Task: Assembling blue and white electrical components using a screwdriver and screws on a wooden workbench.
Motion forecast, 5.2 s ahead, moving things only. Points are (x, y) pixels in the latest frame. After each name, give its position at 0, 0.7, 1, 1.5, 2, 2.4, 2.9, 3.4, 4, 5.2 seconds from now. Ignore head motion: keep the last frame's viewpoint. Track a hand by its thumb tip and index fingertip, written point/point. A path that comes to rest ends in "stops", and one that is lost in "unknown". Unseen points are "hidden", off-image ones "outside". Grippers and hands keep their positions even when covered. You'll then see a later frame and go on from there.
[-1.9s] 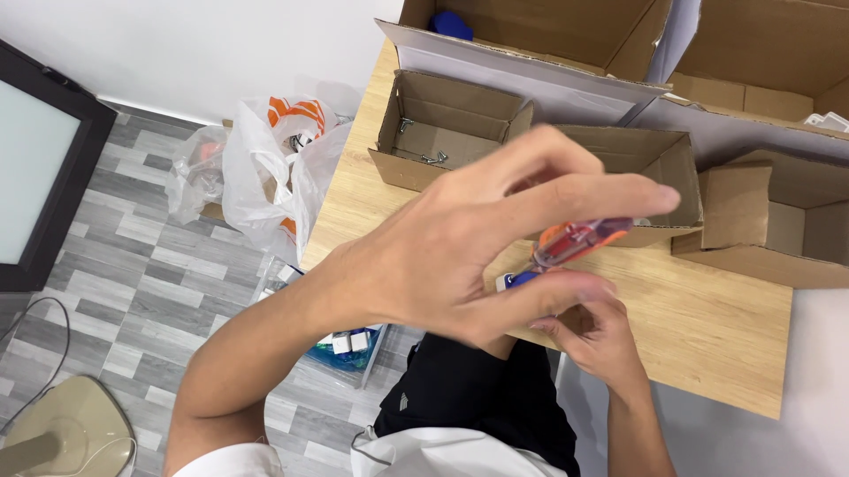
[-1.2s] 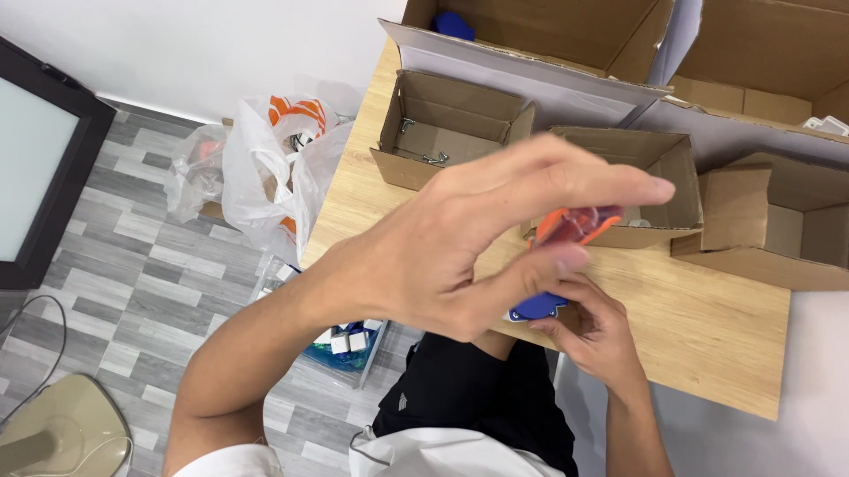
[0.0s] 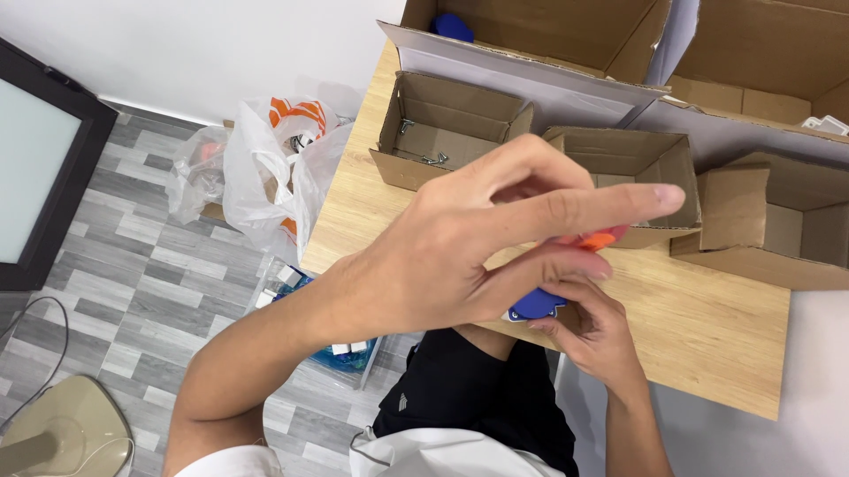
orange-handled screwdriver: (592, 241) (590, 241) (586, 248) (591, 249) (569, 247) (582, 241) (607, 241) (624, 222) (535, 206) (491, 256)
left hand: (601, 247)/(645, 197) (606, 241)/(650, 192) (556, 225)/(664, 219) (609, 252)/(657, 195) (587, 250)/(660, 191) (594, 246)/(646, 175) (568, 238)/(704, 212) (602, 230)/(743, 177) (545, 220)/(577, 157) (480, 269)/(466, 242)
right hand: (533, 318)/(543, 284) (534, 319)/(542, 288) (532, 320)/(541, 283) (534, 318)/(542, 288) (533, 318)/(544, 293) (534, 319)/(544, 285) (538, 320)/(542, 288) (539, 323)/(542, 289) (541, 320)/(541, 286) (527, 327)/(551, 267)

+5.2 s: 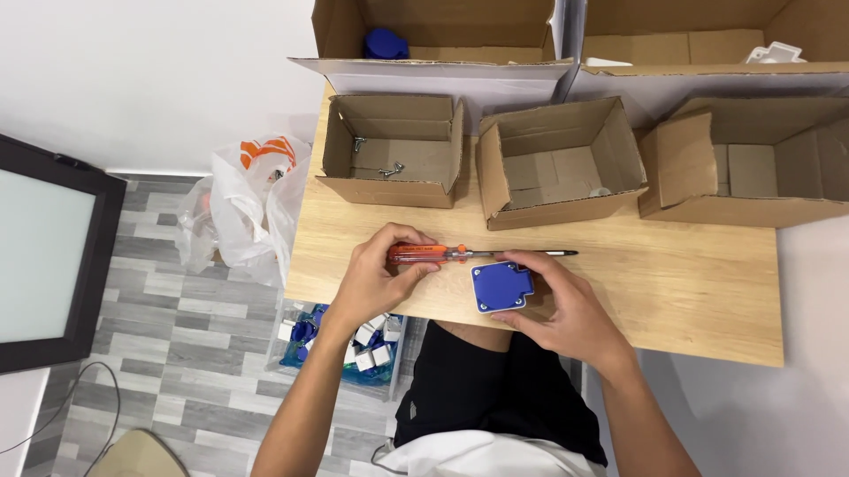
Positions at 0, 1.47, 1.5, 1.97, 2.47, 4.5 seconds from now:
assembled blue and white socket: (501, 286) (408, 290) (404, 290) (369, 297) (273, 329) hidden
left hand: (442, 268)/(423, 245) (370, 272)/(436, 256) (366, 270)/(434, 258) (318, 271)/(378, 258) (245, 351)/(270, 299) (210, 347)/(233, 338)
right hand: (497, 317)/(505, 254) (495, 341)/(510, 278) (494, 341)/(509, 278) (494, 323)/(501, 273) (487, 311)/(497, 266) (556, 264)/(556, 240)

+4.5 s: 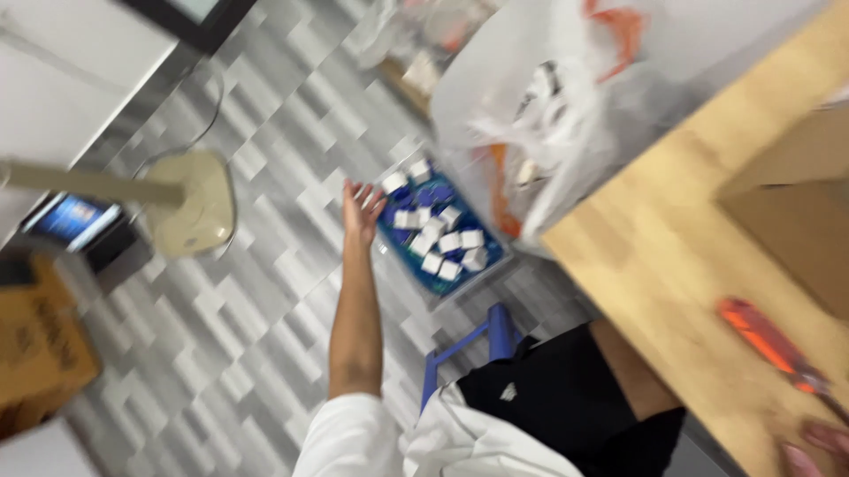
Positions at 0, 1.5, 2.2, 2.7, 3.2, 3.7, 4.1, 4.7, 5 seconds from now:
left hand: (346, 182)/(362, 183) outside outside outside outside outside outside outside outside
right hand: (784, 445)/(811, 426) outside outside outside outside outside outside outside outside

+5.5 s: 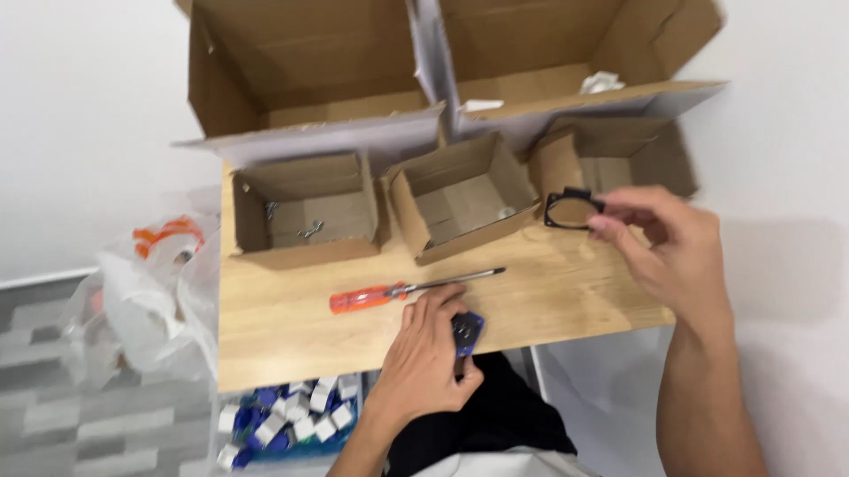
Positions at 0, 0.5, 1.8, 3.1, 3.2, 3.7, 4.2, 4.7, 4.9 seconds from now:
blue socket cover with black core: (466, 333) (458, 322) (461, 316) (461, 304) stops
black gasket: (572, 209) (486, 308) (465, 318) stops
left hand: (466, 364)/(465, 312) (479, 356)/(447, 304) (478, 352)/(447, 302) (447, 328)/(453, 332) (446, 328)/(452, 334) (439, 321)/(452, 331) (461, 333)/(446, 322) (466, 332)/(449, 294) (469, 336)/(450, 293)
right hand: (600, 219)/(605, 203) (498, 312)/(497, 303) (489, 324)/(480, 317) (487, 327)/(481, 327) (488, 327)/(480, 324) (483, 332)/(481, 331) (473, 347)/(472, 331) (477, 330)/(477, 294) (475, 332)/(474, 296)

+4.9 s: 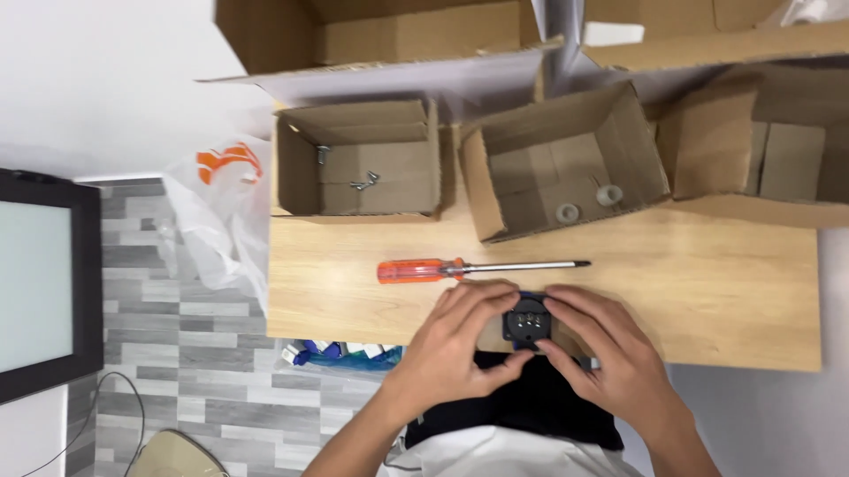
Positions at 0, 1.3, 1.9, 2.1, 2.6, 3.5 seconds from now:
blue socket cover with black core: (528, 322) (527, 327) (528, 329) (530, 329) (510, 344) (432, 353)
black gasket: (528, 318) (528, 323) (529, 325) (531, 324) (511, 339) (426, 350)
white socket housing: (809, 12) hidden outside outside (727, 247) (521, 336)
left hand: (532, 353)/(517, 297) (534, 360)/(513, 298) (534, 363)/(515, 299) (534, 364)/(516, 299) (518, 378)/(507, 313) (383, 351)/(415, 312)
right hand: (540, 342)/(547, 302) (685, 30)/outside outside outside (698, 307)/(792, 187) (508, 371)/(523, 303)

